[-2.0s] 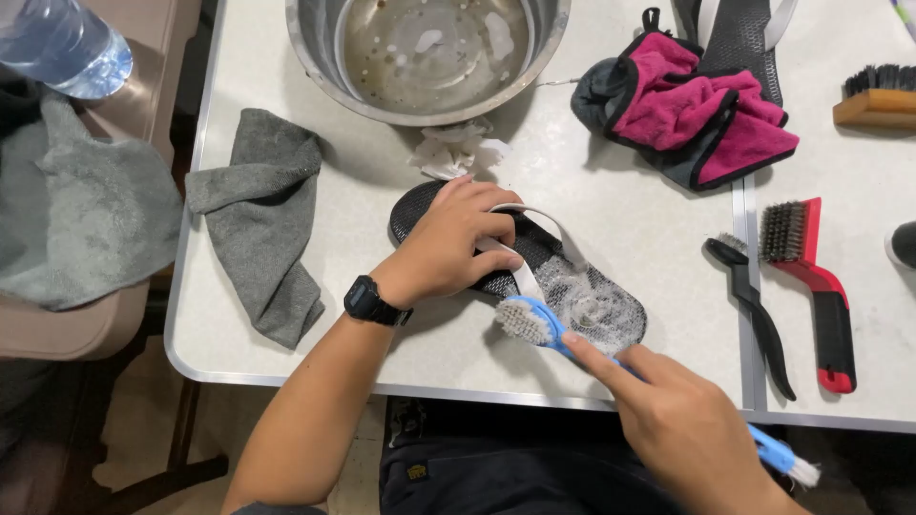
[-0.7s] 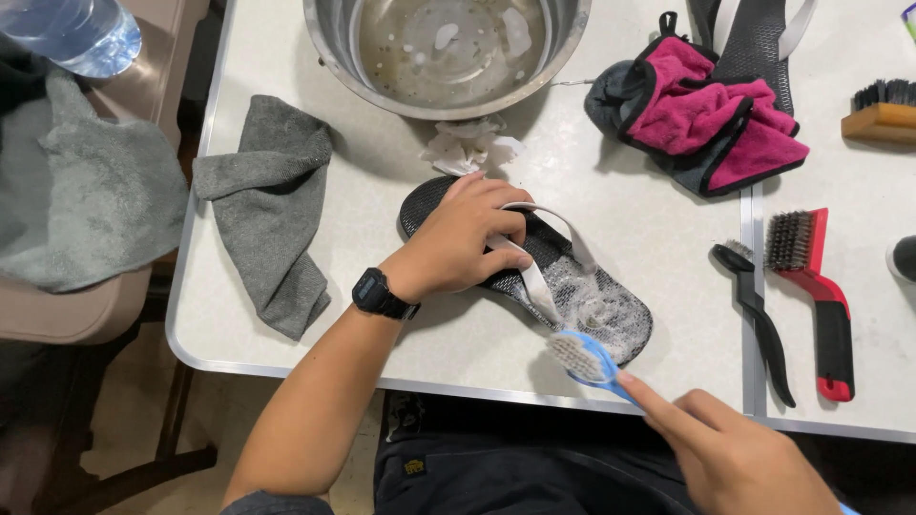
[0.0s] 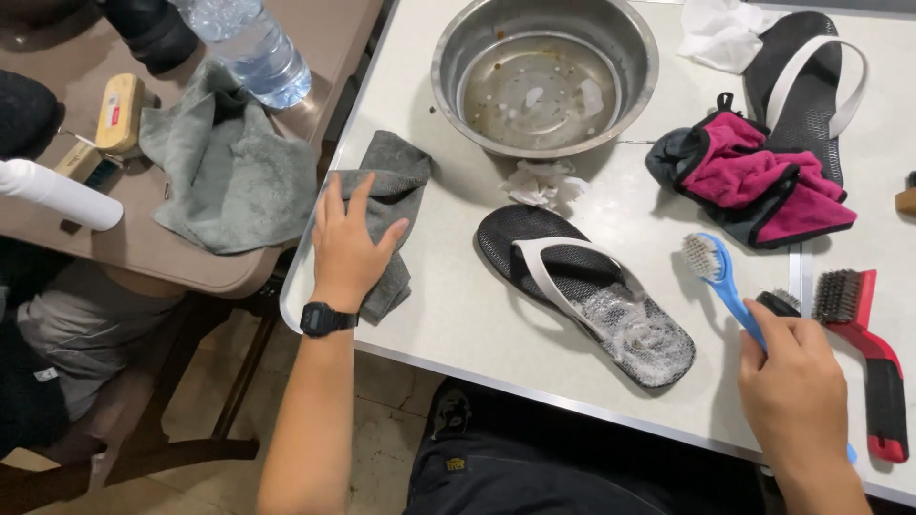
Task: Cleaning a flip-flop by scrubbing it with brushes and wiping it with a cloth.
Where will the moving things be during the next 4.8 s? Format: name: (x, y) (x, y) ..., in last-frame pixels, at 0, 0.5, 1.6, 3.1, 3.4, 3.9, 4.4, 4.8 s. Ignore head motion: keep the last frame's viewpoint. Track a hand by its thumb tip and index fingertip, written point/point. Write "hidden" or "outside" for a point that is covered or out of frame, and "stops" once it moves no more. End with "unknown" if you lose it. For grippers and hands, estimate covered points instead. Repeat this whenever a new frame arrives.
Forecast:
black flip-flop with white straps: (584, 293) (584, 293) (584, 293) (577, 298) (576, 293) (584, 299) (580, 314) (571, 323)
pink and dark gray cloth: (749, 177) (749, 177) (754, 411) (664, 369) (675, 329) (673, 384) (716, 395) (703, 377)
left hand: (403, 222)/(372, 176) (409, 205)/(400, 175) (673, 395)/(698, 385) (533, 277)/(561, 270) (533, 282)/(571, 260) (539, 269)/(576, 250) (545, 341)/(516, 328) (542, 314)/(507, 315)
right hand: (749, 341)/(750, 303) (738, 232)/(778, 167) (825, 435)/(845, 366) (712, 405)/(641, 375) (703, 366)/(656, 309) (700, 428)/(646, 378) (732, 416)/(729, 353) (711, 392)/(741, 340)

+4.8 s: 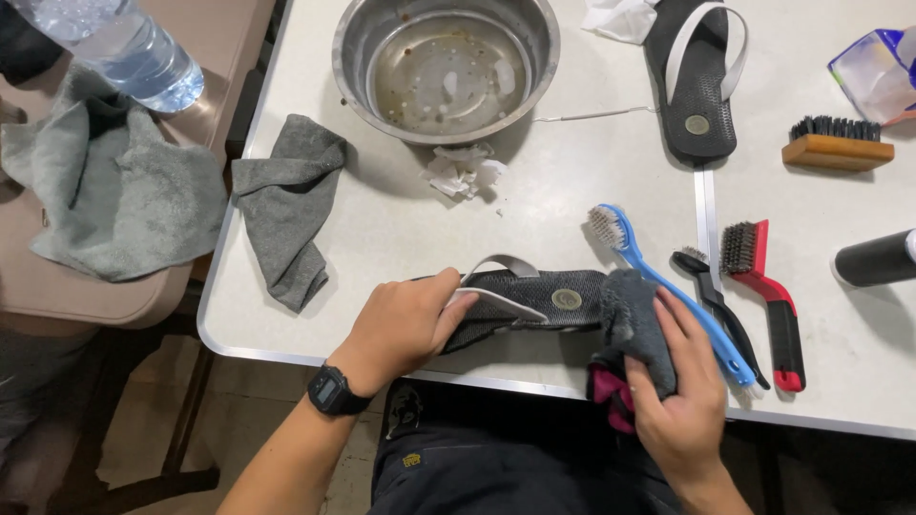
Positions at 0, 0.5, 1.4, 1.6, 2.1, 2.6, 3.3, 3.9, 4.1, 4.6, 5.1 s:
black flip-flop with white straps: (504, 305) (502, 298) (493, 311) (498, 309) (502, 322) (506, 324) (504, 318) (492, 316) (487, 319) (479, 321) (476, 319)
pink and dark gray cloth: (630, 340) (598, 296) (523, 342) (508, 364) (554, 332) (591, 337) (478, 430) (590, 298) (545, 321) (596, 356) (565, 317)
left hand: (471, 300)/(437, 306) (484, 307)/(447, 313) (483, 295)/(440, 318) (483, 297)/(439, 321) (493, 325)/(461, 341) (491, 321)/(446, 339) (482, 311)/(437, 330) (478, 362)/(436, 365) (461, 330)/(443, 350) (454, 329)/(446, 342) (457, 328)/(454, 333)
right hand: (634, 354)/(656, 301) (597, 313)/(627, 257) (522, 368)/(524, 350) (532, 398)/(512, 364) (562, 352)/(544, 320) (579, 353)/(584, 309) (494, 465)/(461, 424) (598, 335)/(585, 279) (521, 358)/(498, 322) (597, 389)/(577, 360) (554, 350)/(538, 306)

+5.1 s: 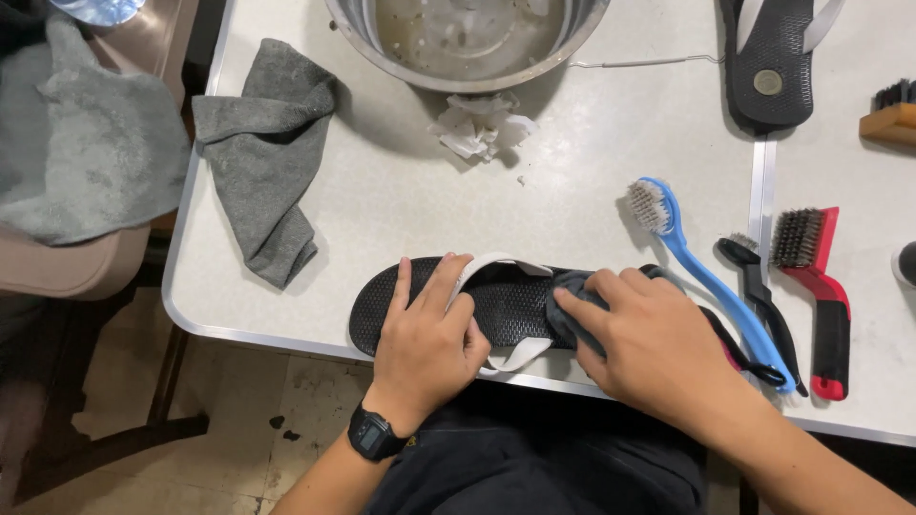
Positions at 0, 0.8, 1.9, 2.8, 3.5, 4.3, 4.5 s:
pink and dark gray cloth: (590, 308) (587, 309) (614, 359) (664, 368) (661, 323) (637, 298) (649, 317)
left hand: (467, 319)/(463, 324) (468, 320)/(464, 325) (468, 312)/(461, 326) (476, 314)/(467, 322) (472, 307)/(479, 281) (471, 302)/(501, 286) (484, 303)/(499, 299)
right hand: (575, 344)/(559, 293) (581, 334)/(559, 310) (618, 379)/(604, 348) (643, 369)/(646, 327) (646, 322)/(639, 274) (634, 350)/(621, 244) (672, 352)/(652, 281)

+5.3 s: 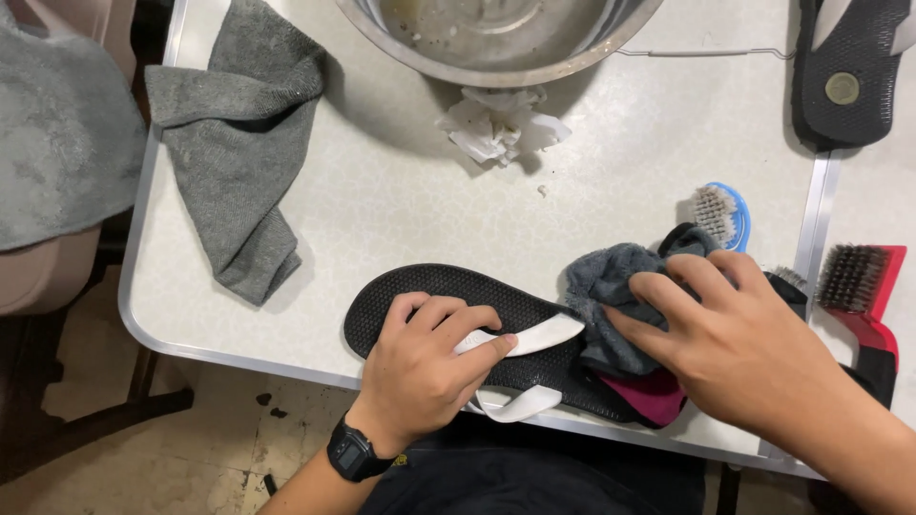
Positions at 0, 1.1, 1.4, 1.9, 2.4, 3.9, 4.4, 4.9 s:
black flip-flop with white straps: (504, 340) (501, 342) (503, 343) (507, 348) stops
pink and dark gray cloth: (637, 318) (675, 308) (640, 308) (682, 313) (696, 320) (835, 269) (688, 300) (696, 310)
left hand: (498, 340)/(510, 341) (493, 342)/(509, 341) (496, 344)/(513, 343) (485, 339)/(514, 344) (487, 340)/(517, 348) (484, 338)/(510, 305) (489, 332)/(515, 296) (489, 337)/(515, 298)
right hand: (671, 326)/(613, 311) (628, 342)/(594, 323) (632, 335)/(590, 306) (675, 338)/(632, 302) (685, 354)/(627, 324) outside (622, 425)/(606, 379) (668, 410)/(650, 396)

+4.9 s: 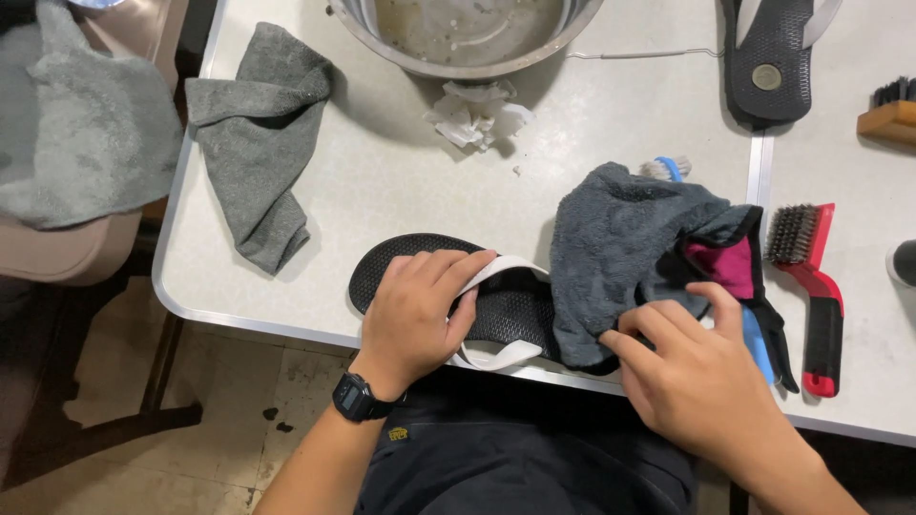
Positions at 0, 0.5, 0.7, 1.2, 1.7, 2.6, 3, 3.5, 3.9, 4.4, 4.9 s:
pink and dark gray cloth: (647, 260) (655, 242) (645, 265) (650, 251) (652, 246) (653, 254) (651, 250) (648, 249) (638, 243) stops
left hand: (470, 292)/(490, 255) (469, 288)/(494, 252) (469, 288)/(493, 252) (477, 285)/(497, 249) (475, 280)/(495, 245) (476, 280)/(494, 244) (476, 277)/(494, 240) (484, 276)/(493, 241) (486, 273)/(492, 240) (492, 295)/(505, 245) (509, 356)/(515, 345)
right hand: (631, 352)/(614, 339) (560, 368)/(568, 293) (569, 431)/(553, 367) (558, 398)/(560, 318) (565, 359)/(561, 305) (565, 401)/(554, 337) (572, 389)/(522, 316) (571, 346)/(535, 311) (543, 326)/(524, 323) (560, 337)/(538, 324) (534, 333)/(527, 329)

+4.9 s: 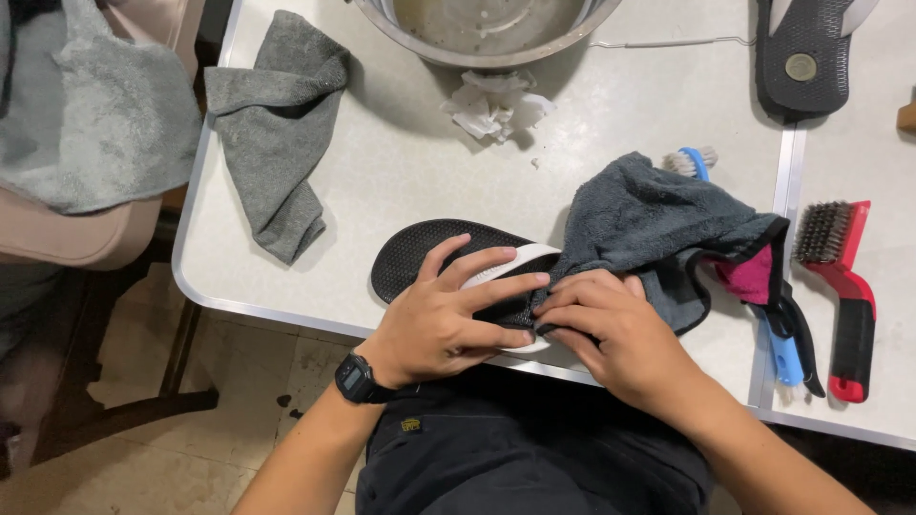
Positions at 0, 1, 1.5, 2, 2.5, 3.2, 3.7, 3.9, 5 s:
pink and dark gray cloth: (664, 237) (664, 236) (668, 256) (667, 262) (668, 249) (675, 244) (677, 241) (696, 221) hidden
left hand: (522, 352)/(528, 341) (521, 331)/(526, 328) (535, 294)/(535, 295) (530, 299)/(533, 292) (519, 346)/(523, 347) (519, 349)/(516, 342) (518, 344)/(507, 343) (518, 342)/(510, 343) (511, 366)/(518, 320)
right hand: (548, 330)/(540, 325) (561, 311)/(546, 303) (571, 357)/(567, 343) (569, 349)/(564, 329) (571, 320)/(571, 309) (564, 321)/(566, 308) (602, 336)/(598, 325) (615, 314)/(603, 305) unknown

